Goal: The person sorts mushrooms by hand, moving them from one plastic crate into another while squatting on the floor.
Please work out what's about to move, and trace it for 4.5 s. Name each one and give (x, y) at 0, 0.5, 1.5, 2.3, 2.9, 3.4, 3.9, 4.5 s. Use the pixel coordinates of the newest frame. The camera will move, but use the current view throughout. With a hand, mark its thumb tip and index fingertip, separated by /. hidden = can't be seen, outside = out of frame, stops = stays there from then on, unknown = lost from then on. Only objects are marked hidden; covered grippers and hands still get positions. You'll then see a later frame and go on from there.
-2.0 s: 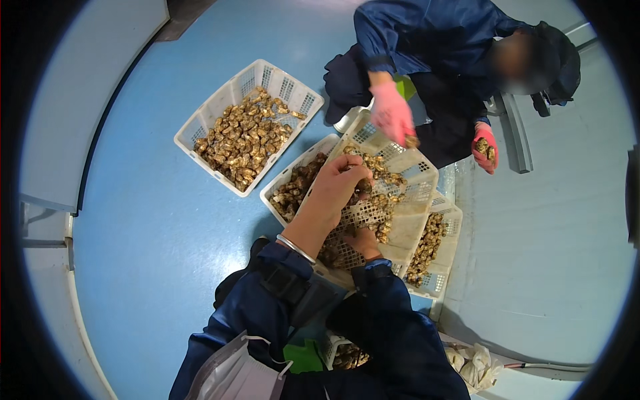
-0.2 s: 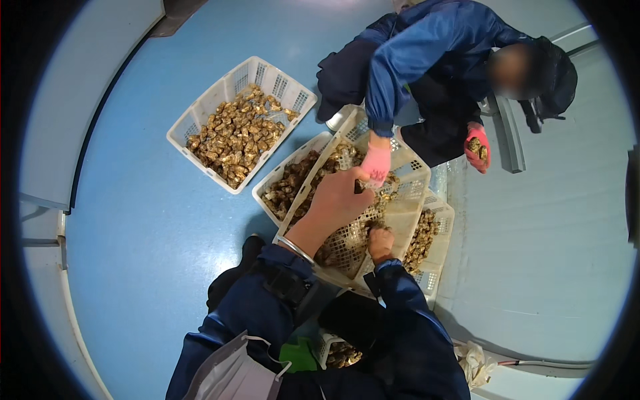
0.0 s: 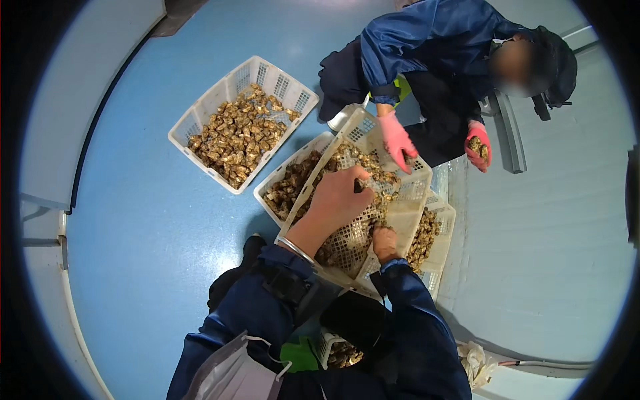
handful of brown mushrooms: (358, 186) (351, 186) (363, 191) (365, 183) (352, 204) (356, 198) (353, 195) (381, 229)
brown mushroom: (380, 226) (445, 216) hidden hidden hidden hidden hidden hidden
brown mushroom: hidden hidden hidden hidden hidden hidden (370, 216) (432, 241)
left hand: (369, 190)/(361, 177) (363, 192)/(356, 178) (369, 196)/(363, 186) (385, 177)/(383, 187) (378, 175)/(377, 177) (371, 166)/(370, 170) (368, 165)/(368, 170) (400, 203)/(401, 208)
right hand: (374, 236)/(376, 227) (427, 214)/(424, 211) (370, 223)/(366, 223) (365, 226)/(363, 216) (386, 236)/(389, 231) (385, 229)/(385, 220) (367, 220)/(368, 220) (441, 245)/(423, 245)

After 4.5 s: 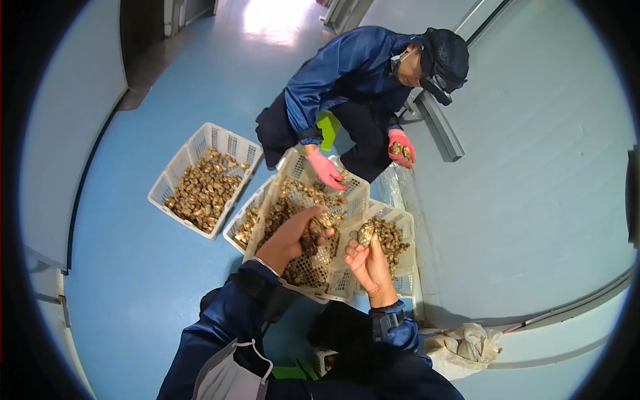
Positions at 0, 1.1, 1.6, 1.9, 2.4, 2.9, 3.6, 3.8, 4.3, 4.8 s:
brown mushroom: (366, 233) (337, 242) (330, 250) (347, 298) (371, 286) hidden hidden hidden hidden hidden
handful of brown mushrooms: hidden hidden hidden hidden hidden hidden (267, 257) (270, 260) (270, 259) (239, 256)
left hand: (323, 206)/(328, 211) (253, 207)/(260, 207) (292, 288)/(294, 283) (267, 298)/(270, 301) (217, 266)/(222, 265) (244, 249)/(248, 246) (269, 265)/(266, 250) (271, 269)/(266, 250) (269, 267)/(266, 251) (253, 259)/(255, 248)
right hand: (376, 234)/(359, 238) (338, 246)/(338, 236) (329, 255)/(331, 245) (346, 300)/(341, 290) (374, 292)/(365, 284) (274, 260)/(285, 261) (280, 259)/(281, 256) (285, 272)/(291, 266) (281, 273)/(288, 270) (336, 253)/(343, 256)

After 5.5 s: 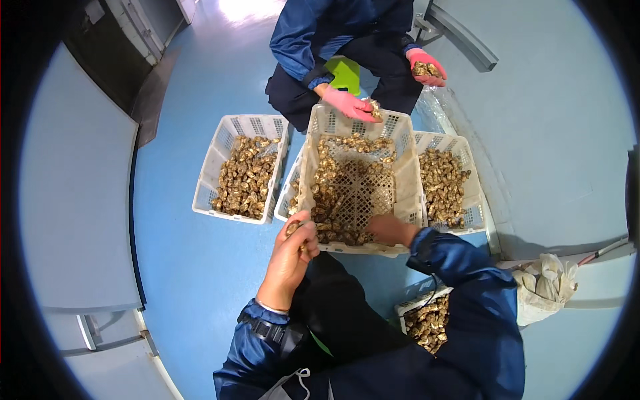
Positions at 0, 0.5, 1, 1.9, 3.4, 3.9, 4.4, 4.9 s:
handful of brown mushrooms: (295, 232) (335, 208) (342, 205) (346, 229) (336, 222) (317, 218) stops
brown mushroom: hidden hidden (386, 210) (360, 207) hidden hidden hidden hidden
brown mushroom: hidden hidden hidden hidden hidden hidden (353, 184) (339, 190)
left hand: (308, 225)/(307, 214) (339, 215)/(331, 189) (355, 210)/(347, 195) (347, 202)/(349, 201) (332, 204)/(330, 193) (312, 193)/(316, 191) (318, 199)/(316, 194) (319, 196)/(318, 189)
right hand: (377, 235)/(368, 229) (363, 237)/(359, 234) (391, 213)/(394, 209) (360, 211)/(362, 202) (347, 205)/(346, 187) (348, 227)/(356, 220) (350, 189)/(352, 183) (342, 201)/(340, 181)

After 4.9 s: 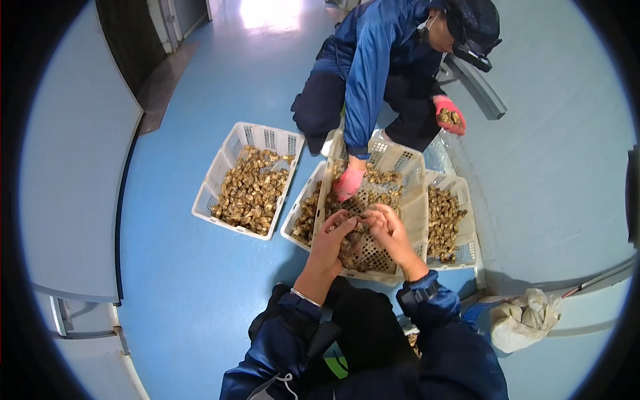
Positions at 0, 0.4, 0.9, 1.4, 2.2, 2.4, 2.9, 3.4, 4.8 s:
handful of brown mushrooms: (349, 242) (343, 238) (345, 238) (336, 239) (332, 234) (326, 237) (328, 238) (329, 236) (309, 227)
brown mushroom: hidden hidden hidden hidden hidden hidden (372, 232) (402, 200) hidden
left hand: (351, 220)/(347, 213) (342, 216)/(340, 211) (348, 216)/(346, 212) (335, 211)/(335, 209) (327, 209)/(328, 205) (325, 210)/(326, 207) (326, 209)/(331, 208) (324, 210)/(328, 208) (301, 205)/(307, 202)
right hand: (368, 228)/(368, 209) (366, 269)/(363, 260) (361, 242)/(361, 231) (364, 232)/(358, 228) (340, 249)/(349, 243) (344, 248)/(348, 245) (375, 225)/(371, 223) (416, 197)/(407, 193) (336, 255)/(331, 246)

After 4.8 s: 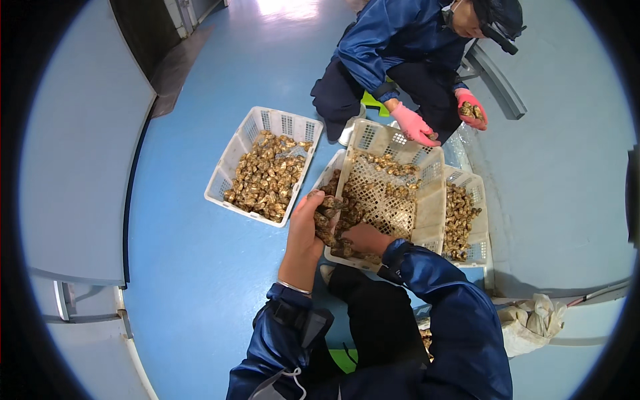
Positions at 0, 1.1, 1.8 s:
right hand: (349, 247)/(344, 238) (365, 218)/(368, 210) (353, 226)/(354, 215)

